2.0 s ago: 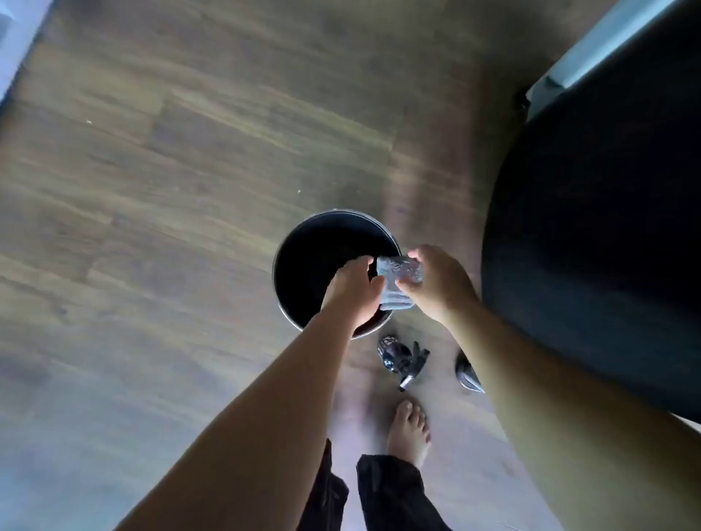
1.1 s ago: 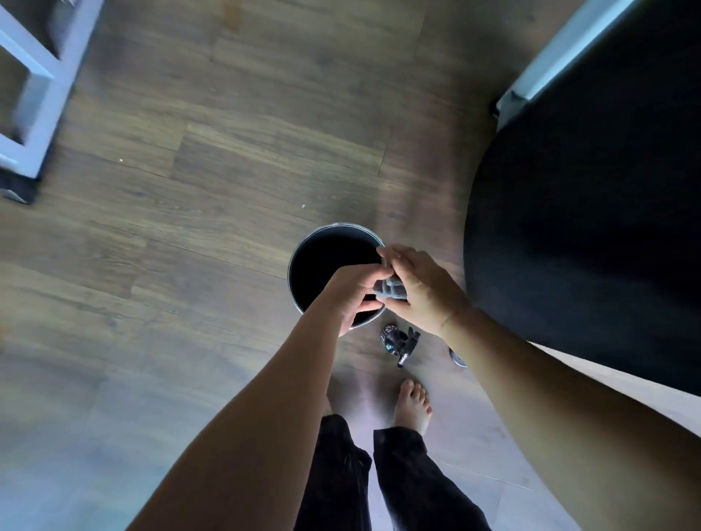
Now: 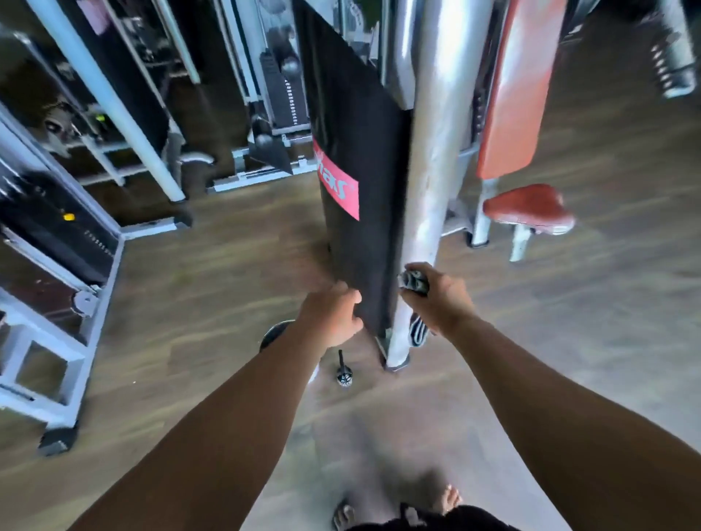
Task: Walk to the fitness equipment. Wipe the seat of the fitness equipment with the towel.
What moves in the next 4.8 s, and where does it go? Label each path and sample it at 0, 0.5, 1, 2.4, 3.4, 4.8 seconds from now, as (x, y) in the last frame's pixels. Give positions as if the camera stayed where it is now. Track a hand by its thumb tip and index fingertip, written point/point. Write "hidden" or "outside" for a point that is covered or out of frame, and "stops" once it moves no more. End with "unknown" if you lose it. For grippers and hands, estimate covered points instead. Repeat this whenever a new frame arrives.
gray folded towel: (415, 293) outside outside (588, 183) (537, 201) (542, 195)
left hand: (357, 319)/(357, 298) (660, 355)/(652, 332) outside (562, 200)/(552, 201) (530, 209)/(509, 205) (527, 209)/(506, 205)
right hand: (401, 290)/(406, 268) outside outside (580, 186)/(586, 178) (542, 204)/(534, 198) (546, 199)/(539, 191)

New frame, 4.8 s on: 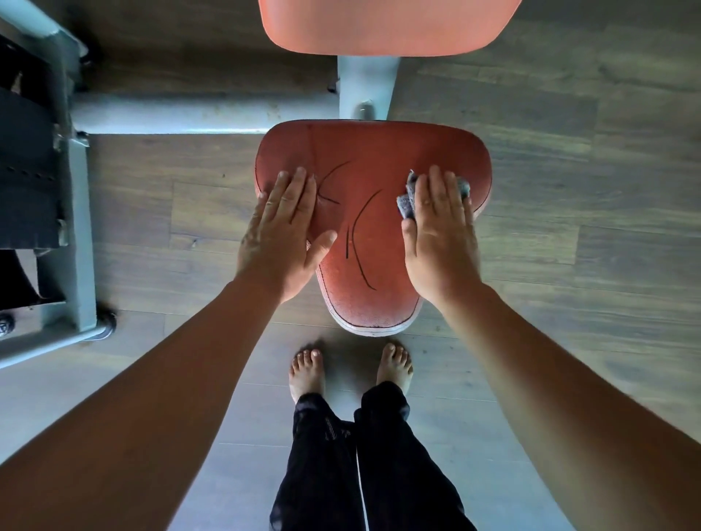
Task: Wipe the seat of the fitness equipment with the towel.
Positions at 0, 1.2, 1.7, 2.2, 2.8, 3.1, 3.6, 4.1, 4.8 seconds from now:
gray folded towel: (416, 197) (357, 179) (329, 197) (319, 202) (272, 126) (269, 178) (254, 182) (257, 141) (313, 236)
left hand: (332, 229)/(307, 179) (324, 227)/(300, 177) (308, 229)/(276, 175) (307, 228)/(276, 177) (288, 224)/(245, 170) (286, 225)/(242, 172) (287, 229)/(243, 182) (298, 238)/(247, 185) (313, 270)/(269, 211)
right hand: (410, 219)/(425, 178) (351, 187)/(358, 156) (325, 205)/(327, 172) (318, 213)/(316, 176) (271, 136)/(278, 105) (276, 203)/(270, 163) (259, 197)/(249, 160) (257, 158)/(255, 126) (313, 254)/(308, 212)

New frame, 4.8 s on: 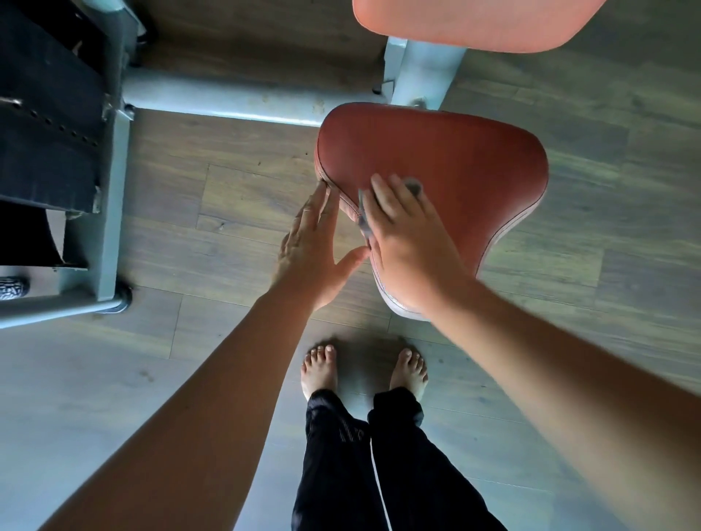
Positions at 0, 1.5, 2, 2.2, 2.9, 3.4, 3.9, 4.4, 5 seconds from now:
gray folded towel: (375, 210) (435, 224) (411, 168) (435, 154) (432, 202) (437, 198) (501, 231) (512, 269) (478, 282)
left hand: (367, 246)/(330, 184) (388, 240)/(368, 197) (387, 241)/(369, 198) (388, 241)/(370, 197) (403, 260)/(387, 212) (428, 267)/(412, 205) (422, 258)/(417, 219) (462, 259)/(464, 232) (471, 274)/(464, 222)
right hand: (373, 228)/(372, 186) (439, 246)/(444, 207) (412, 182)/(414, 145) (430, 173)/(440, 133) (439, 213)/(440, 196) (443, 208)/(442, 188) (493, 232)/(496, 212) (517, 264)/(534, 258) (492, 292)/(507, 261)

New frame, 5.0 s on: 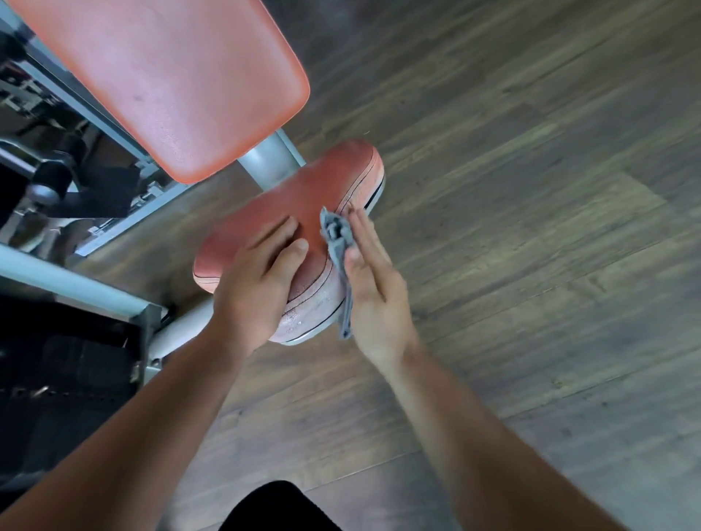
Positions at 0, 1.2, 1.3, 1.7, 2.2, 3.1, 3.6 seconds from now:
gray folded towel: (340, 250) (346, 167) (358, 148) (348, 166) (325, 253) (326, 222) (341, 220)
left hand: (300, 241)/(296, 217) (302, 242)/(295, 213) (303, 242)/(295, 212) (304, 241)/(296, 211) (301, 236)/(306, 215) (303, 239)/(299, 213) (273, 218)/(280, 203)
right hand: (353, 245)/(354, 212) (358, 171)/(366, 144) (371, 151)/(381, 128) (357, 168)/(366, 141) (334, 259)/(338, 219) (336, 231)/(341, 201) (329, 219)/(320, 203)

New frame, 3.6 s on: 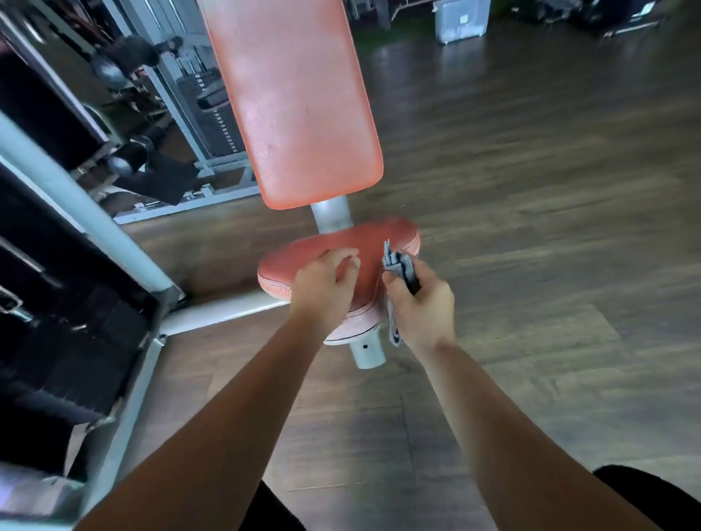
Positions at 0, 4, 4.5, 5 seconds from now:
gray folded towel: (398, 276) (290, 301) (286, 303) (293, 318)
left hand: (354, 260)/(357, 251) (291, 313)/(280, 298) (285, 317)/(278, 298) (281, 317)/(287, 304)

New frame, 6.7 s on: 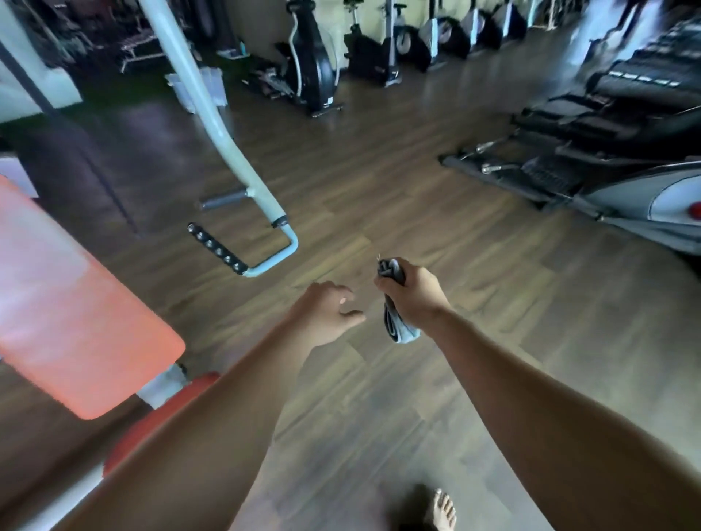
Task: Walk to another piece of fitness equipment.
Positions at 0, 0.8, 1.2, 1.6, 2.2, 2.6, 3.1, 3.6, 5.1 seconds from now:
gray folded towel: (395, 302) (380, 136) (342, 102) (285, 85) (220, 70) (168, 63) (117, 58) (67, 52) outside
left hand: (365, 316)/(353, 298) (349, 156)/(341, 155) (318, 118)/(311, 119) (266, 101)/(259, 102) (204, 78)/(198, 80) (153, 72)/(146, 74) (105, 67)/(100, 70) (54, 64)/(49, 66) outside
right hand: (378, 280)/(382, 279) (369, 126)/(372, 125) (333, 95)/(335, 96) (275, 79)/(276, 79) (211, 65)/(213, 67) (159, 60)/(161, 59) (107, 53)/(109, 55) (57, 49)/(59, 49) outside

